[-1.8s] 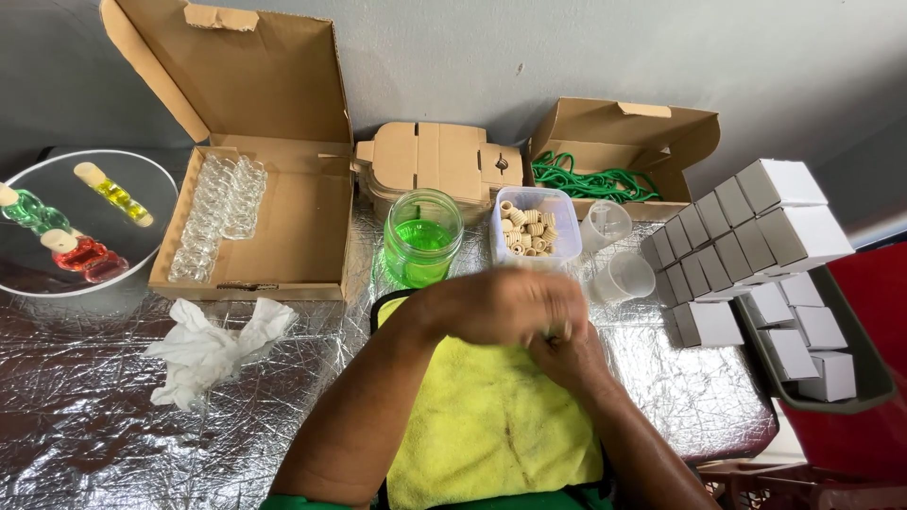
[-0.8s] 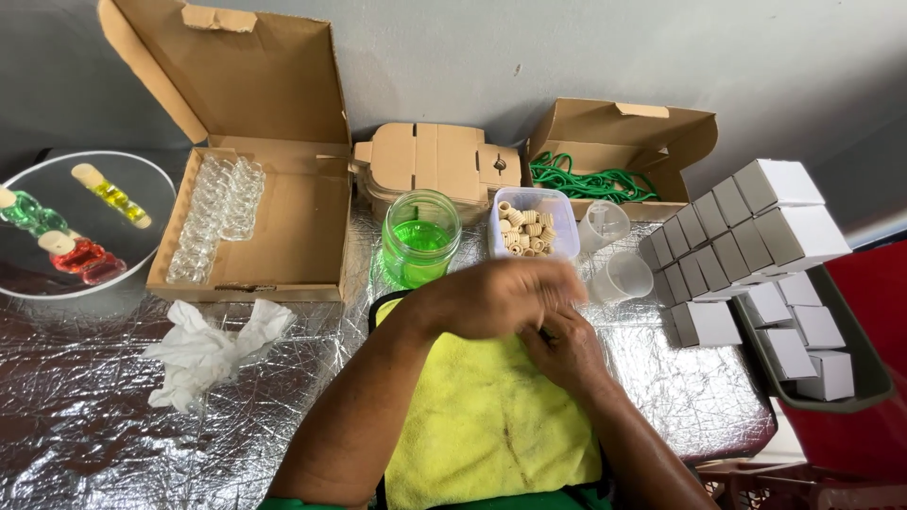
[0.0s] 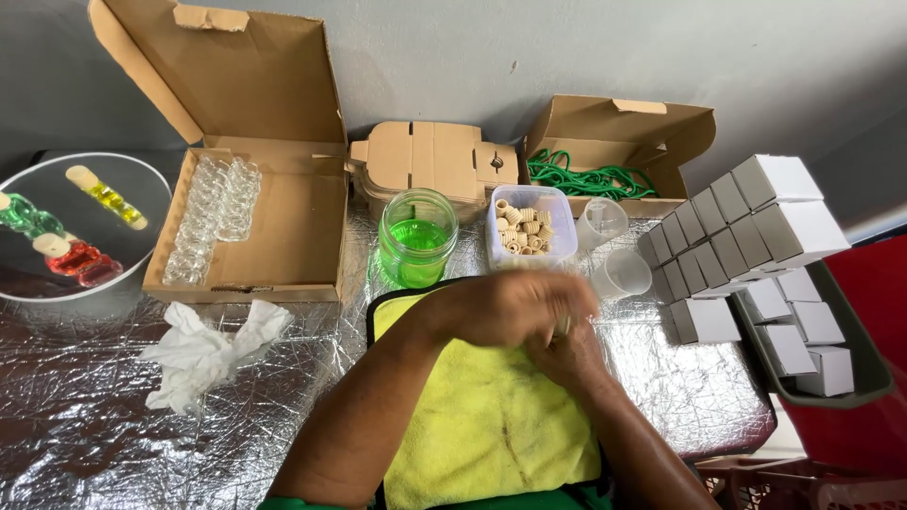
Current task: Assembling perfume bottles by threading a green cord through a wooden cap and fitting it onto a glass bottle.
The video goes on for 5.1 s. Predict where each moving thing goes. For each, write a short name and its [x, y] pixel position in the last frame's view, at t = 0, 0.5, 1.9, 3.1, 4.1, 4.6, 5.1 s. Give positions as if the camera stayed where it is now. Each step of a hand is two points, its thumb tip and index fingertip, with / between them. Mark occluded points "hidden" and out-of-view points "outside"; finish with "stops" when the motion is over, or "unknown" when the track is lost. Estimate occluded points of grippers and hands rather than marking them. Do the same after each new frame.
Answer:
small glass bottle of green perfume: [561, 326] [484, 228] [545, 310] [514, 309] stops
ribbed wooden cap: hidden hidden hidden hidden [515, 217] [548, 204] [555, 191]
left hand: [574, 293]/[584, 329] [475, 174]/[514, 202] [558, 328]/[552, 314] [533, 314]/[521, 288] [519, 309]/[520, 298] [526, 271]/[526, 257] [559, 197]/[544, 186]
right hand: [530, 326]/[535, 335] [514, 327]/[514, 313] [563, 295]/[555, 280] [563, 297]/[560, 285] [514, 228]/[512, 212] [563, 199]/[546, 187] [567, 186]/[548, 175]

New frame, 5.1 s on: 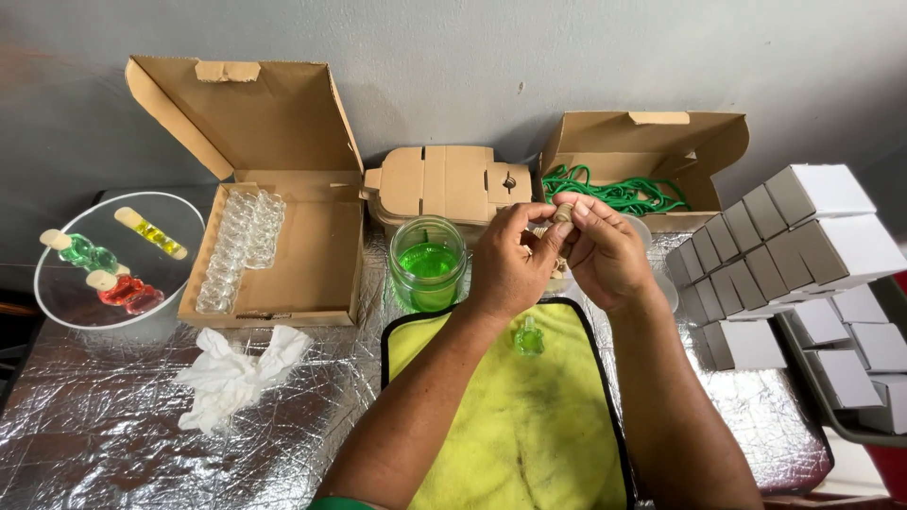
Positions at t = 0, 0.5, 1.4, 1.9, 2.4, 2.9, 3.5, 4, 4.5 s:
ribbed wooden cap: [563, 214] [555, 208] [557, 203] [560, 206] [563, 208] [591, 200] [573, 214] [549, 224] [545, 226]
left hand: [564, 221]/[550, 210] [551, 209]/[545, 206] [555, 219]/[553, 205] [562, 236]/[559, 211] [565, 244]/[561, 217] [566, 252]/[552, 242] [563, 239]/[553, 210] [561, 232]/[551, 212] [556, 232]/[546, 211]
right hand: [578, 207]/[558, 195] [571, 202]/[556, 191] [574, 200]/[564, 188] [574, 197]/[568, 194] [577, 199]/[568, 195] [585, 200]/[587, 176] [586, 206]/[572, 199] [633, 178]/[624, 165] [596, 189]/[585, 186]

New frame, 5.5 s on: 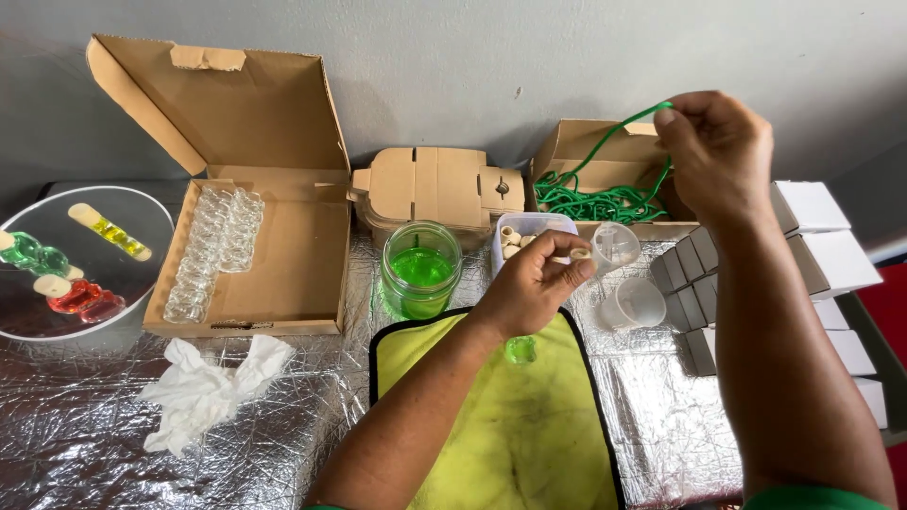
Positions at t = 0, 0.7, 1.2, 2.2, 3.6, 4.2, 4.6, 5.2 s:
ribbed wooden cap: [580, 255] [579, 251] [556, 242] [568, 252] [542, 234] stops
green cord: [656, 108] [599, 337] [607, 336] [560, 356] [571, 309] [561, 314] [557, 317] [551, 318]
left hand: [588, 268]/[588, 254] [586, 270]/[584, 245] [567, 254]/[557, 230] [575, 264]/[573, 237] [553, 240]/[552, 215] [553, 234]/[550, 208] stops
right hand: [665, 113]/[664, 112] [631, 400]/[626, 388] [708, 444]/[701, 446] [614, 271]/[602, 255] [561, 235]/[558, 232] [559, 231]/[551, 227] [556, 227]/[557, 219] [558, 228]/[556, 220]

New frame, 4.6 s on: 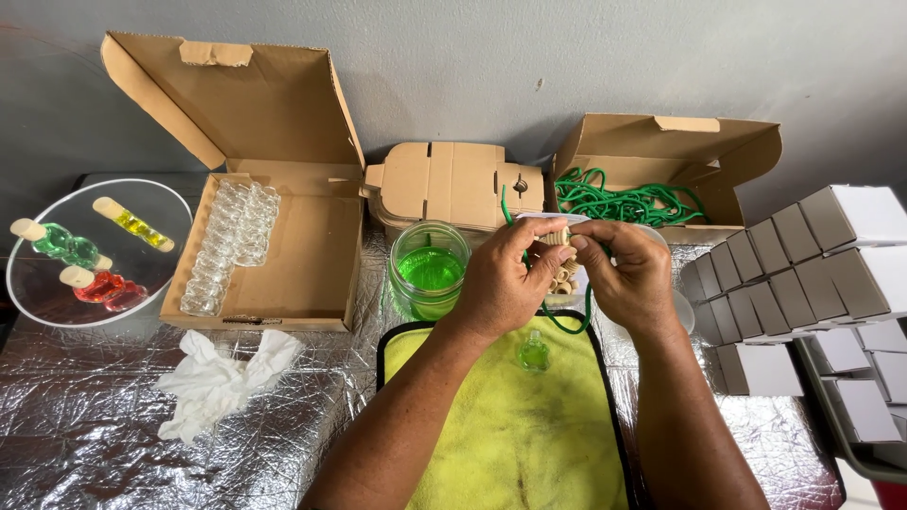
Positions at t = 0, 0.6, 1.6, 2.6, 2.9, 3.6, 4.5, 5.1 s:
green cord: [568, 330] [561, 332] [552, 328] [545, 325] [568, 323] [571, 304] [558, 308] [553, 310]
left hand: [566, 240]/[563, 215] [563, 241]/[560, 216] [564, 243]/[559, 219] [564, 247]/[566, 221] [568, 248]/[576, 224] [564, 243]/[576, 230] [550, 230]/[558, 212] [558, 236]/[565, 216]
right hand: [572, 233]/[574, 225] [575, 234]/[573, 226] [576, 235]/[570, 239] [577, 237]/[568, 244] [596, 231]/[587, 231] [577, 253]/[575, 248] [560, 239]/[572, 223] [567, 241]/[576, 236]

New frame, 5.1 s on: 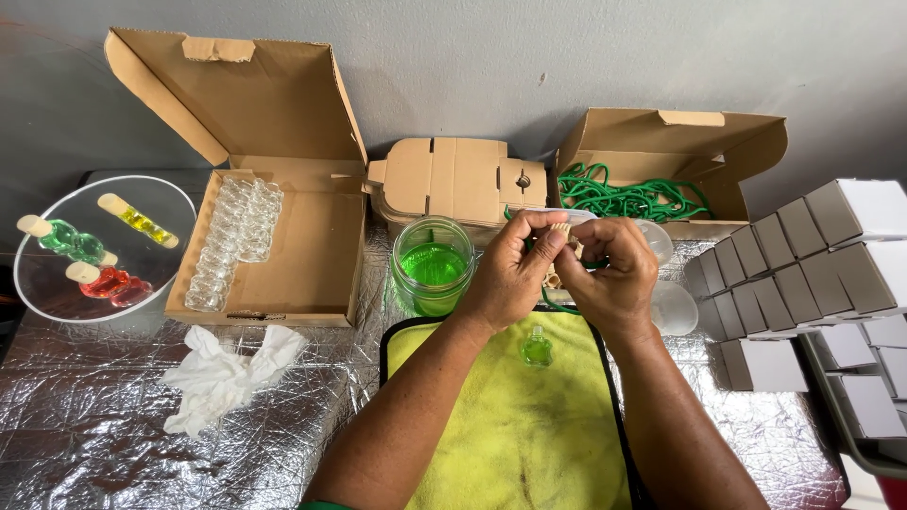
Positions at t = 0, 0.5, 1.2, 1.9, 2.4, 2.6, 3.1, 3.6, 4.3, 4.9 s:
ribbed wooden cap: [558, 229] [558, 223] [547, 215] [552, 218] [560, 229] stops
left hand: [559, 231]/[565, 210] [549, 226]/[556, 205] [541, 218]/[543, 198] [549, 226]/[548, 201] [553, 231]/[562, 207] [556, 231]/[565, 209] [557, 231]/[568, 207] [561, 231]/[574, 212] stops
right hand: [568, 236]/[577, 231] [562, 231]/[574, 212] [570, 251]/[576, 233] [562, 238]/[563, 230] [592, 221]/[589, 224] [584, 224]/[582, 229] [585, 228]/[580, 238] stops

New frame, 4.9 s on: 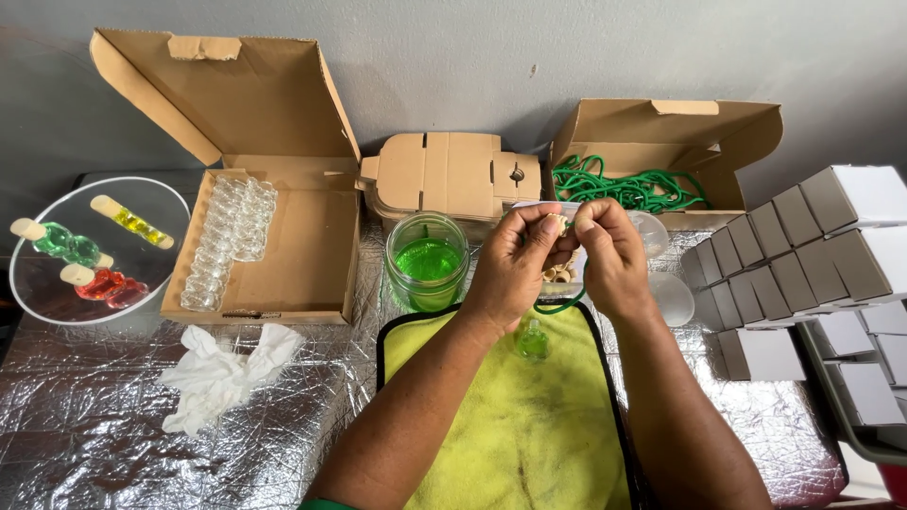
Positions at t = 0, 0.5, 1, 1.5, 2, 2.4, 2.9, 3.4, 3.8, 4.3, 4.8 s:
ribbed wooden cap: [558, 225] [560, 218] [545, 213] [582, 264] [629, 315] [572, 250] [535, 225] [538, 233] stops
green cord: [550, 312] [548, 311] [561, 305] [588, 294] [615, 370] [575, 352] [538, 317] [530, 302] stops
left hand: [554, 221]/[560, 207] [553, 211]/[557, 195] [545, 218]/[542, 198] [587, 270]/[589, 237] [621, 320]/[633, 302] [561, 260]/[576, 235] [531, 238]/[528, 217] [540, 251]/[529, 213] stops
right hand: [578, 221]/[573, 231] [577, 217]/[573, 224] [587, 222]/[585, 217] [613, 227]/[604, 224] [685, 335]/[693, 314] [614, 287]/[618, 278] [560, 242]/[561, 245] [551, 238]/[553, 231] [556, 243]/[559, 231] [550, 240]/[555, 239] [549, 241]/[554, 240]

